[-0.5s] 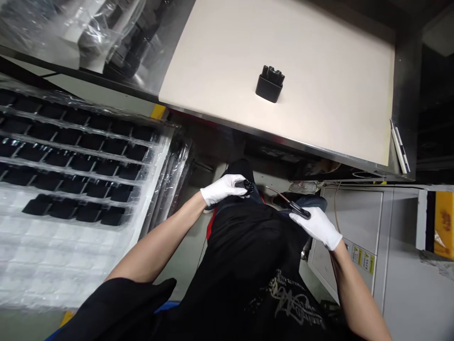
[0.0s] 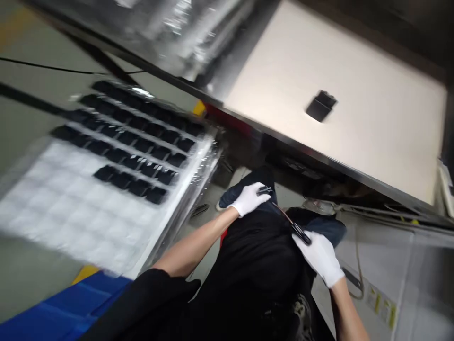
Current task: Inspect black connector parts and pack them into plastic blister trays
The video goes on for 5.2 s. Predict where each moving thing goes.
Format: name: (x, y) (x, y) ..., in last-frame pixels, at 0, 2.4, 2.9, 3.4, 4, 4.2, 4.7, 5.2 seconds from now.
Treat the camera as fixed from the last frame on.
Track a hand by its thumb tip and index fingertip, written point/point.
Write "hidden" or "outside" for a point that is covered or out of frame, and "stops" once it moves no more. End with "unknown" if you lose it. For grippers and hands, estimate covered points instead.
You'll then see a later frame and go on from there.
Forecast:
black connector part: (321, 106) (321, 106) (321, 106) (321, 106) (322, 112) (322, 113) (241, 194) (237, 195)
black air blow gun: (299, 232) hidden hidden (297, 216) (305, 231) (310, 225) (295, 225) (289, 222)
black smartphone: hidden outside outside (347, 45) (353, 15) stops

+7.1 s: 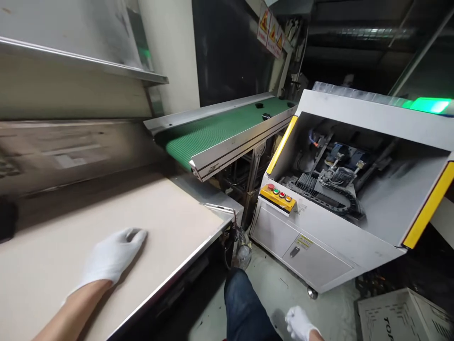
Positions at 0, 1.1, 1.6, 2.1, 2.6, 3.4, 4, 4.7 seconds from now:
black connector part: (266, 117) (258, 104) (272, 124) (288, 147) (198, 87) (45, 70) outside (91, 135)
black connector part: (260, 105) (260, 105) (258, 104) (257, 108) (178, 120) (85, 146) (65, 143) (85, 183)

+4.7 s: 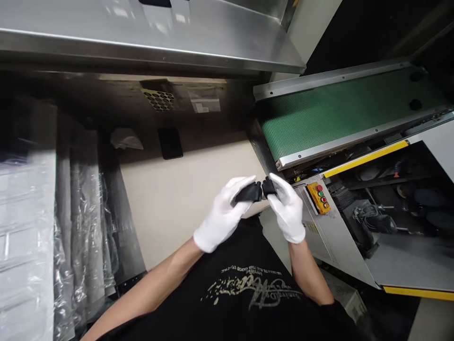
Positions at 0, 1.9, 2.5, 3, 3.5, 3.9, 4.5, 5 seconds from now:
black connector part: (268, 187) (247, 199) (238, 196) (243, 198) (250, 202) (249, 202) (247, 201) (253, 198)
black connector part: (248, 193) (199, 199) (219, 197) (222, 197) (210, 207) (204, 212) (211, 216) (212, 210)
left hand: (255, 199)/(256, 179) (230, 210)/(200, 172) (234, 199)/(220, 173) (227, 201)/(223, 172) (225, 220)/(226, 200) (220, 224)/(224, 211) (224, 228)/(225, 214) (218, 226)/(219, 205)
right hand: (265, 194)/(268, 176) (251, 205)/(255, 167) (246, 201)/(226, 165) (246, 202)/(229, 180) (251, 203)/(245, 196) (246, 207)/(234, 193) (238, 207)/(233, 192) (243, 205)/(240, 191)

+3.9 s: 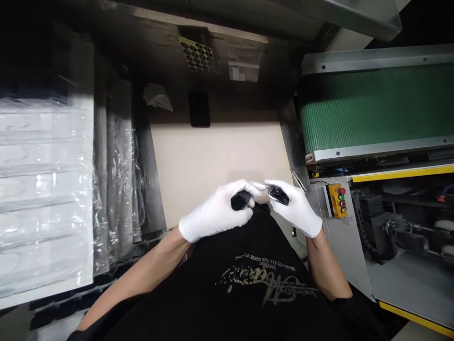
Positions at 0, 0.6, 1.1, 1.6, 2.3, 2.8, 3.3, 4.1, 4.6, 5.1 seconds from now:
black connector part: (278, 195) (281, 196) (286, 194) (291, 208) (283, 213) (277, 232) (276, 244) (293, 247) (307, 261) (301, 220)
black connector part: (240, 200) (235, 201) (235, 199) (257, 206) (246, 203) (240, 209) (244, 211) (249, 210) (247, 207) (243, 186)
left hand: (251, 214)/(256, 201) (247, 215)/(248, 200) (244, 212)/(247, 191) (249, 223)/(264, 197) (250, 220)/(256, 204) (248, 218)/(257, 208) (248, 219)/(261, 209) (247, 215)/(259, 211) (252, 217)/(259, 202) (249, 193)/(243, 184)
right hand: (273, 199)/(265, 182) (270, 199)/(269, 183) (273, 198)/(274, 182) (271, 217)/(272, 200) (262, 222)/(265, 206) (256, 235)/(248, 225) (265, 242)/(241, 218) (282, 248)/(248, 238) (283, 281)/(264, 277) (281, 230)/(278, 214)

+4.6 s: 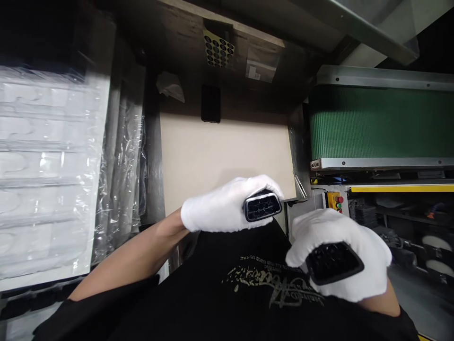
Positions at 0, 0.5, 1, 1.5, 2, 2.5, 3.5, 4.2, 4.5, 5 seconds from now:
black connector part: (333, 263) (316, 224) (304, 208) (296, 197) (281, 190) (268, 192) (265, 199) (278, 215) (285, 199) (299, 208)
black connector part: (262, 207) (253, 186) (245, 183) stops
slim metal trimming knife: (301, 187) (301, 187) (301, 187) (301, 187) (298, 181) (298, 189) (266, 200) (279, 217) (289, 220) (305, 225)
left hand: (272, 217)/(280, 203) (262, 194)/(255, 184) (249, 193)/(248, 182) (298, 213)/(292, 199) (290, 202)/(286, 193) (277, 209)/(279, 191) (267, 200)/(265, 194) (271, 214)/(271, 212) (282, 212)/(284, 202) (301, 229)/(305, 213)
right hand: (306, 281)/(293, 276) (295, 233)/(292, 216) (291, 207)/(292, 197) (288, 206)/(282, 176) (299, 182)/(301, 180) (301, 182)/(288, 176) (270, 200)/(278, 210) (282, 215)/(281, 229) (308, 218)/(293, 227) (310, 208)/(299, 209)

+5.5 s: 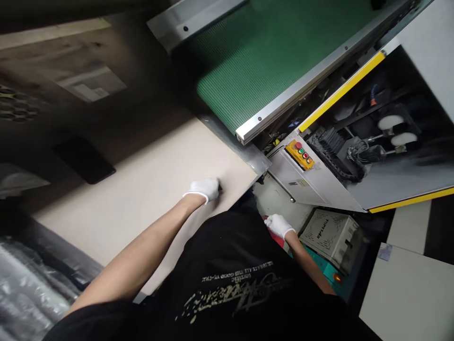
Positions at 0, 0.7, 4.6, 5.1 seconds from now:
black connector part: (219, 189) (235, 171) stops
black connector part: (201, 195) (214, 183) (230, 178) (230, 178)
slim metal trimming knife: (267, 218) (250, 153) hidden hidden
right hand: (266, 221)/(267, 228) (253, 162)/(251, 154) unknown

